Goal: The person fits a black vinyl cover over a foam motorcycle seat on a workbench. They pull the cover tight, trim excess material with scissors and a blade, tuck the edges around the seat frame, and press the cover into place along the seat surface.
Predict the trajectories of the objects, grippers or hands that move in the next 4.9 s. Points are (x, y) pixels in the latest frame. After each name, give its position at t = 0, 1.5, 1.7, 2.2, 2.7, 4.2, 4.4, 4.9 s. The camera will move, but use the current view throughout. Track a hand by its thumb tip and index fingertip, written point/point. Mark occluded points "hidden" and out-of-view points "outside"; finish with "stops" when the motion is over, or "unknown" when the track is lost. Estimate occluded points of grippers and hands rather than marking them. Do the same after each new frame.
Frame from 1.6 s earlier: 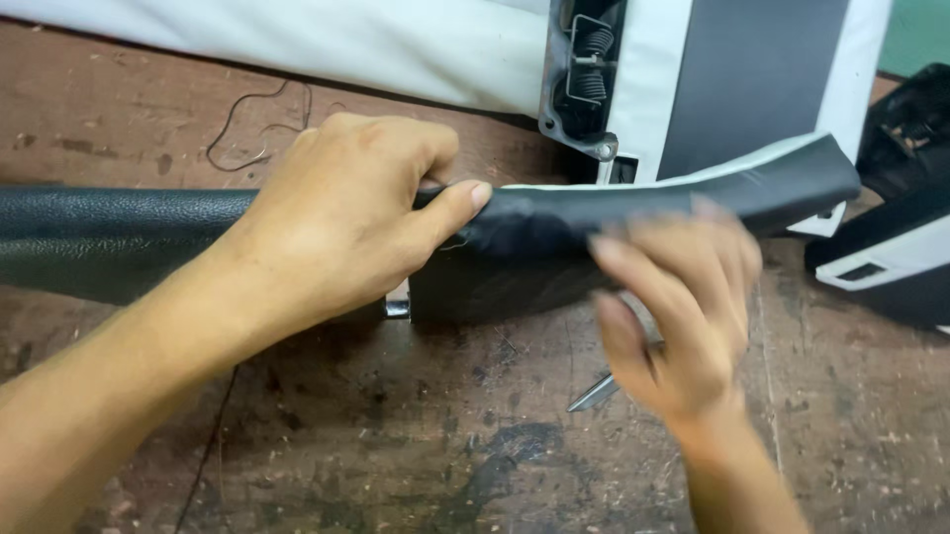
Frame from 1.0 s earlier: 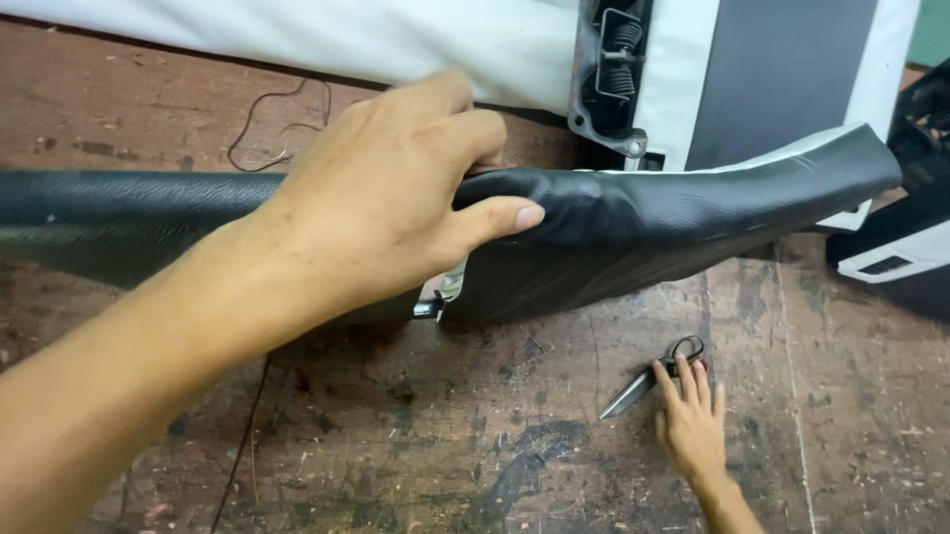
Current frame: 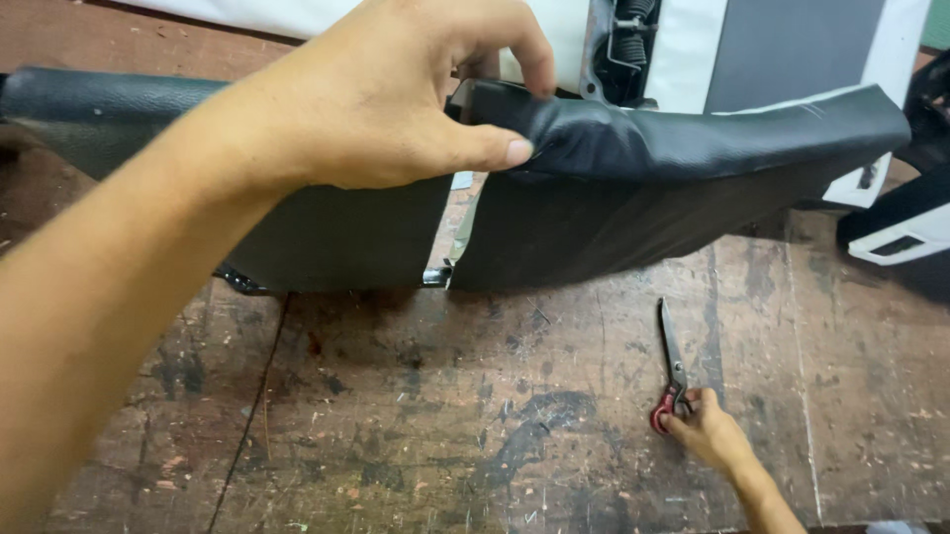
seat with black and white vinyl cover: (505, 200) (517, 216) (524, 213) (529, 199) (541, 203) (629, 238) (612, 240) (545, 239)
red-handled scissors: (675, 378) (461, 289) (461, 296) (470, 289) (492, 245) (676, 384) stops
left hand: (516, 154)/(531, 90) (516, 144)/(531, 97) (519, 142)/(537, 93) (508, 131)/(514, 40) (501, 132)/(494, 50) (584, 237)/(578, 187) (591, 219)/(587, 178) (472, 196)/(416, 222)
right hand: (664, 417)/(692, 388) (441, 375)/(446, 298) (436, 380)/(442, 304) (459, 376)/(454, 304) (505, 357)/(463, 277) (774, 334)/(802, 298) (641, 290)/(631, 160) (626, 299)/(632, 182)

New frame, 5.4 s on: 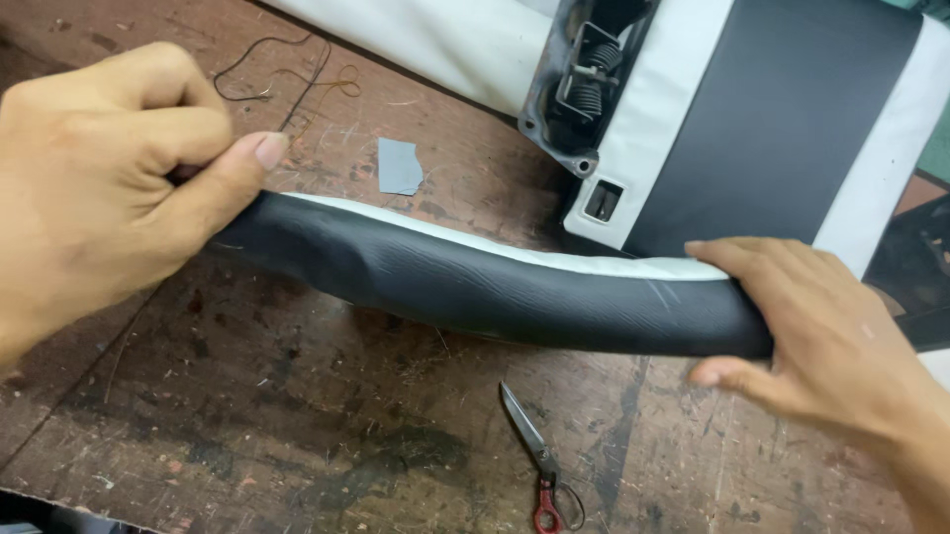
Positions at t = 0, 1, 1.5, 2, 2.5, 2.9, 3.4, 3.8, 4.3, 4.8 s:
seat with black and white vinyl cover: (356, 267) (305, 384) (248, 433) (225, 407) (230, 374) (193, 412) (230, 426) (192, 415) (223, 343) (218, 309)
left hand: (271, 152)/(222, 176) (174, 305)/(141, 323) unknown
right hand: (677, 384)/(694, 245) outside/(567, 473) outside (365, 360)/(302, 311) (175, 265)/(169, 292) (101, 276)/(134, 304) (77, 242)/(122, 274) (24, 266)/(99, 307) (171, 183)/(159, 265) (261, 186)/(271, 248)

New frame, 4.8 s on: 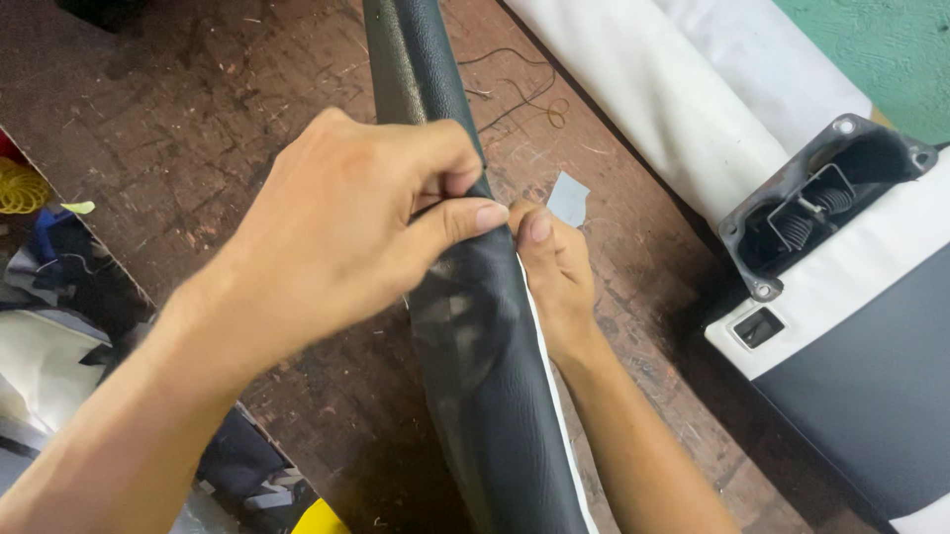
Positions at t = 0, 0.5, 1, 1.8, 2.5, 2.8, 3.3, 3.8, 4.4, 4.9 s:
seat with black and white vinyl cover: (468, 297) (453, 284) (433, 283) (483, 287) (430, 313) (437, 320) (445, 335) (450, 333) (450, 345) (440, 350)
red-handled scissors: (577, 474) (577, 474) (577, 465) (841, 533) (483, 519) (476, 519) (464, 517) (466, 461) (448, 402) (428, 459)
left hand: (497, 211)/(444, 211) (486, 213)/(454, 196) (478, 210)/(502, 197) (487, 348)/(508, 235) (415, 351)/(438, 306) (443, 332)/(463, 298) (443, 339)/(455, 302) (445, 340)/(456, 303) (450, 338)/(466, 300) (451, 327)/(469, 297)
right hand: (543, 214)/(502, 257) (590, 383)/(620, 366) (572, 477)/(605, 463) outside/(804, 527) (409, 527)/outside (410, 512)/(429, 531) (401, 503)/(435, 519) (413, 463)/(448, 474) (407, 478)/(442, 499) (400, 445)/(418, 466)

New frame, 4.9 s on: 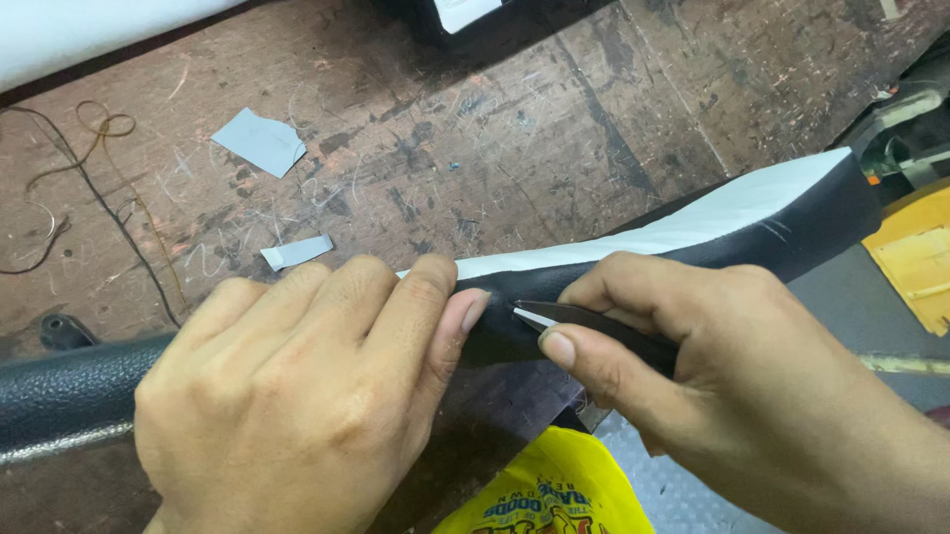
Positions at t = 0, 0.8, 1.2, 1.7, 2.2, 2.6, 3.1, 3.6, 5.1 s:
seat with black and white vinyl cover: (490, 311) (476, 297) (482, 287) (488, 308) (471, 299) (466, 300) (512, 311) (519, 313) (515, 320)
red-handled scissors: (631, 338) (600, 297) (564, 276) (553, 260) (658, 226) (674, 255) (665, 290) (635, 306) (633, 316)
left hand: (466, 297)/(428, 272) (486, 303)/(437, 260) (479, 321)/(445, 271) (484, 312)/(468, 255) (510, 360)/(506, 284) (499, 352)/(512, 301) (506, 370)/(545, 293) (487, 358)/(521, 310) (518, 343)/(528, 313)
right hand: (562, 357)/(572, 339) (572, 335)/(573, 287) (584, 301)/(563, 256) (580, 289)/(550, 259) (598, 284)/(579, 268) (623, 324)/(618, 308) (611, 339)/(615, 314) (593, 345)/(607, 316) (558, 349)/(576, 355)

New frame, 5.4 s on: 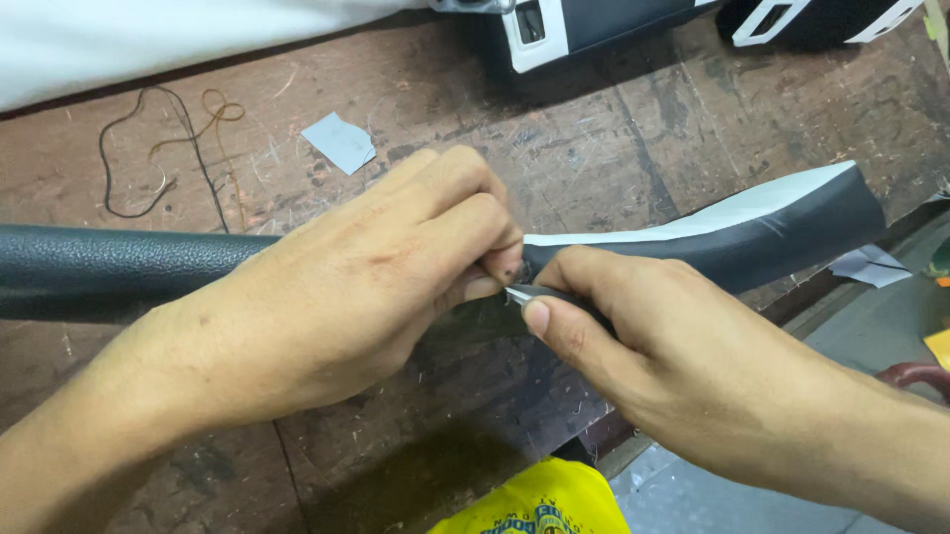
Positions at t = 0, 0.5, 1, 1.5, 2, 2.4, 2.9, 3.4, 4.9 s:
seat with black and white vinyl cover: (497, 274) (500, 265) (474, 264) (446, 253) (434, 269) (426, 283) (411, 285) (402, 294) (446, 287)
red-handled scissors: (579, 309) (616, 266) (526, 244) (512, 234) (504, 226) (490, 222) (776, 200) (786, 191) (592, 218)
left hand: (489, 299)/(494, 270) (470, 282)/(481, 262) (478, 294)/(479, 255) (451, 297)/(454, 283) (445, 275)/(365, 214) (453, 277)/(377, 208) (449, 271)/(320, 181) (454, 284)/(306, 177) (438, 269)/(414, 246)
right hand: (523, 318)/(551, 338) (562, 294)/(567, 262) (546, 281)/(566, 249) (545, 262)/(560, 228) (532, 261)/(528, 224) (512, 256)/(500, 209) (476, 260)/(484, 223) (461, 255)/(492, 223) (617, 238)/(612, 196)

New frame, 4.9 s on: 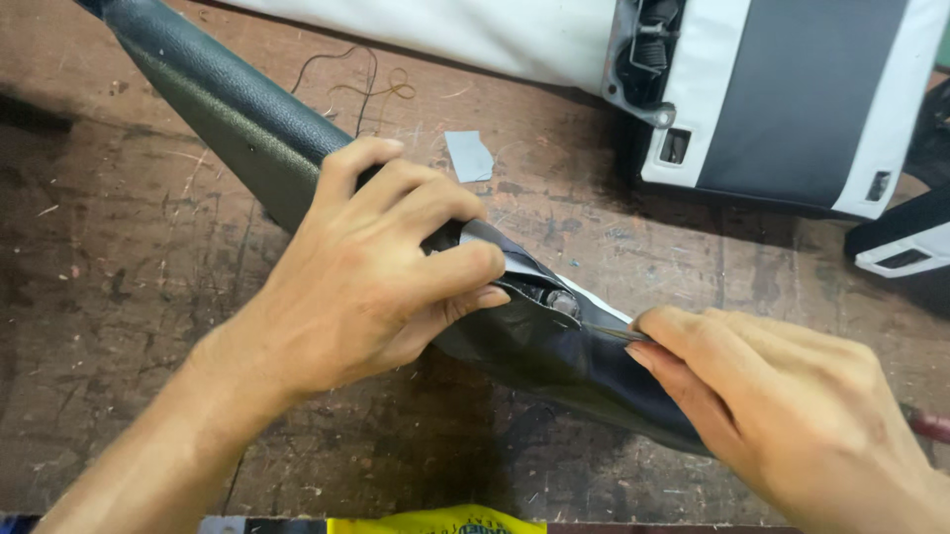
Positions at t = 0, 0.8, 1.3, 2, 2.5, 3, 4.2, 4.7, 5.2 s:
seat with black and white vinyl cover: (490, 319) (488, 346) (436, 349) (439, 348) (443, 356) (448, 357) (422, 338) (422, 339) (431, 339)
red-handled scissors: (631, 337) (658, 398) (575, 401) (574, 387) (617, 403) (591, 386) (565, 359) (548, 336) (550, 295)
left hand: (492, 303)/(486, 276) (469, 341)/(484, 323) (439, 350)/(454, 345) (475, 334)/(473, 320) (480, 331)/(477, 313) (482, 322)/(484, 311) (495, 314)/(486, 275) (501, 296)/(500, 266) (495, 264)/(484, 249)
right hand: (643, 364)/(656, 329) (570, 401)/(609, 353) (509, 411)/(552, 353) (526, 389)/(570, 341) (551, 392)/(608, 344) (527, 375)/(579, 347) (499, 342)/(555, 306) (471, 320)/(537, 286) (471, 294)/(541, 264)

